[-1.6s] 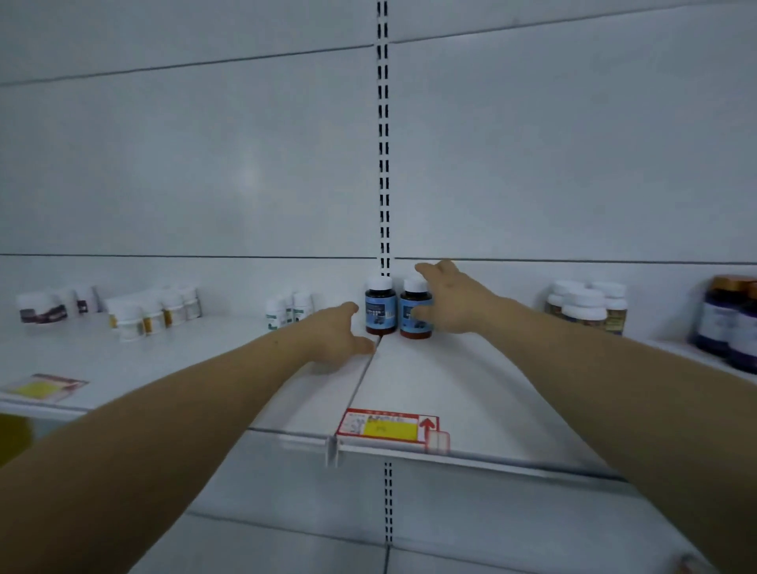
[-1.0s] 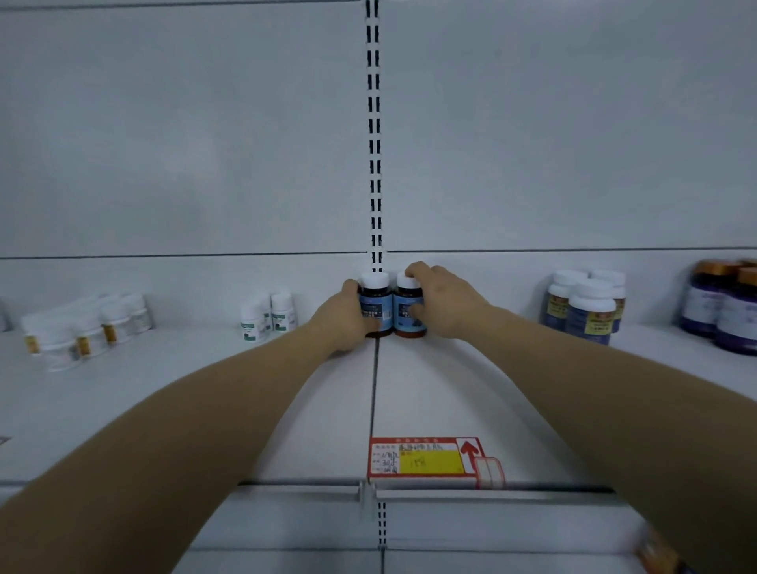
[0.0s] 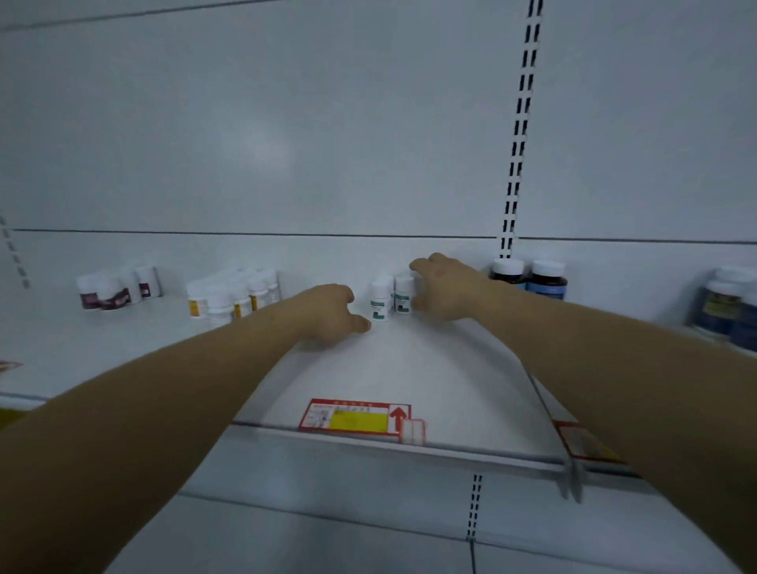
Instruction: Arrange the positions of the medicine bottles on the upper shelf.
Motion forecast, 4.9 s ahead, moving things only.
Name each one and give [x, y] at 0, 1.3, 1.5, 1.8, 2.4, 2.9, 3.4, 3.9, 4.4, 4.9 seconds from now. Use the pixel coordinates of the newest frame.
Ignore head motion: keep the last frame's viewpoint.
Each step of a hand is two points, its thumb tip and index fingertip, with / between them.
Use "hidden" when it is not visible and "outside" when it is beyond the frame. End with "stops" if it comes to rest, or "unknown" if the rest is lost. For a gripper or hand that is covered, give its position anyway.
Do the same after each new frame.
bunch of white bottles with yellow labels: [237, 292] [237, 292] [237, 292] [237, 292] [237, 292] [223, 287] [207, 284] [181, 281] [148, 279] [36, 277]
left hand: [371, 319]/[351, 292] [392, 315]/[376, 314] [380, 313]/[364, 286] [309, 304]/[301, 268] [207, 309]/[213, 259] [206, 299]/[218, 272] [213, 305]/[219, 265] [217, 304]/[228, 281] [214, 308]/[221, 265] [194, 320]/[199, 288]
right hand: [410, 298]/[412, 265] [410, 286]/[411, 261] [390, 257]/[397, 234] [322, 262]/[334, 235] [250, 271]/[263, 260] [258, 274]/[270, 271] [262, 272]/[271, 278] [265, 275]/[274, 285] [251, 270]/[262, 273] [201, 295]/[209, 286]

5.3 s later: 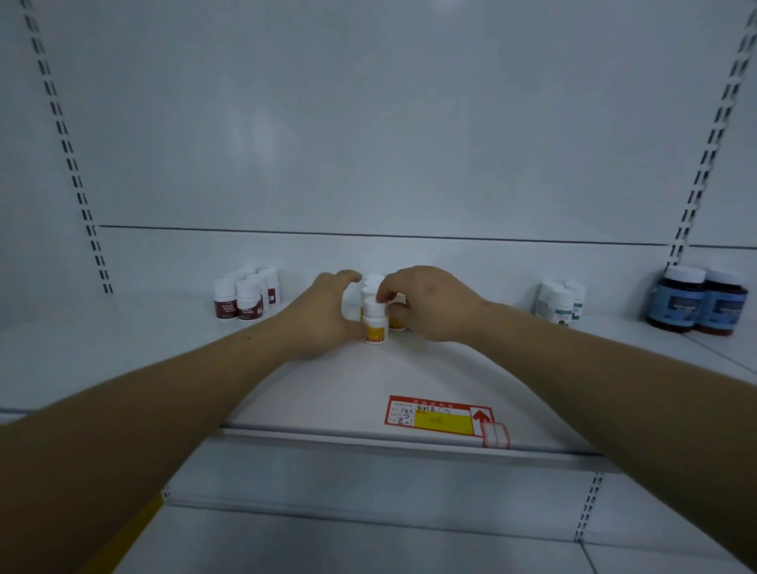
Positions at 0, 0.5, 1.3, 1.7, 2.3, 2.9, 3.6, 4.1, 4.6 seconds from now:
bunch of white bottles with yellow labels: [376, 291] [376, 291] [399, 300] [400, 299] [389, 299] stops
left hand: [374, 327]/[364, 272] [377, 316]/[371, 296] [388, 324]/[370, 270] [381, 321]/[370, 277] [375, 327]/[351, 282] [233, 335]/[231, 291] [223, 324]/[224, 270] [236, 317]/[239, 266] [244, 312]/[243, 266]
right hand: [389, 301]/[379, 295] [418, 295]/[416, 287] [411, 311]/[414, 279] [412, 311]/[414, 280] [409, 296]/[411, 261] [276, 289]/[290, 252] [225, 313]/[258, 292] [241, 311]/[265, 276] [242, 310]/[260, 294]

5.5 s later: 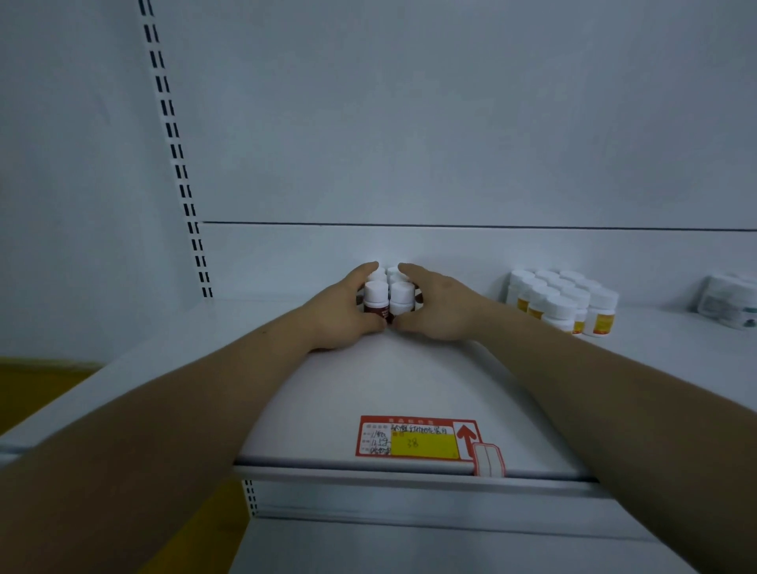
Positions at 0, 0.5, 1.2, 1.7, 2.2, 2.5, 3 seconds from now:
left hand: [381, 322]/[374, 262] [383, 316]/[376, 262] [383, 312]/[371, 263] [384, 311]/[371, 266] [379, 308]/[355, 259] stops
right hand: [392, 317]/[398, 267] [392, 310]/[393, 272] [392, 312]/[396, 275] [385, 315]/[395, 282] [387, 309]/[396, 291] [395, 305]/[397, 284] [392, 305]/[394, 278]

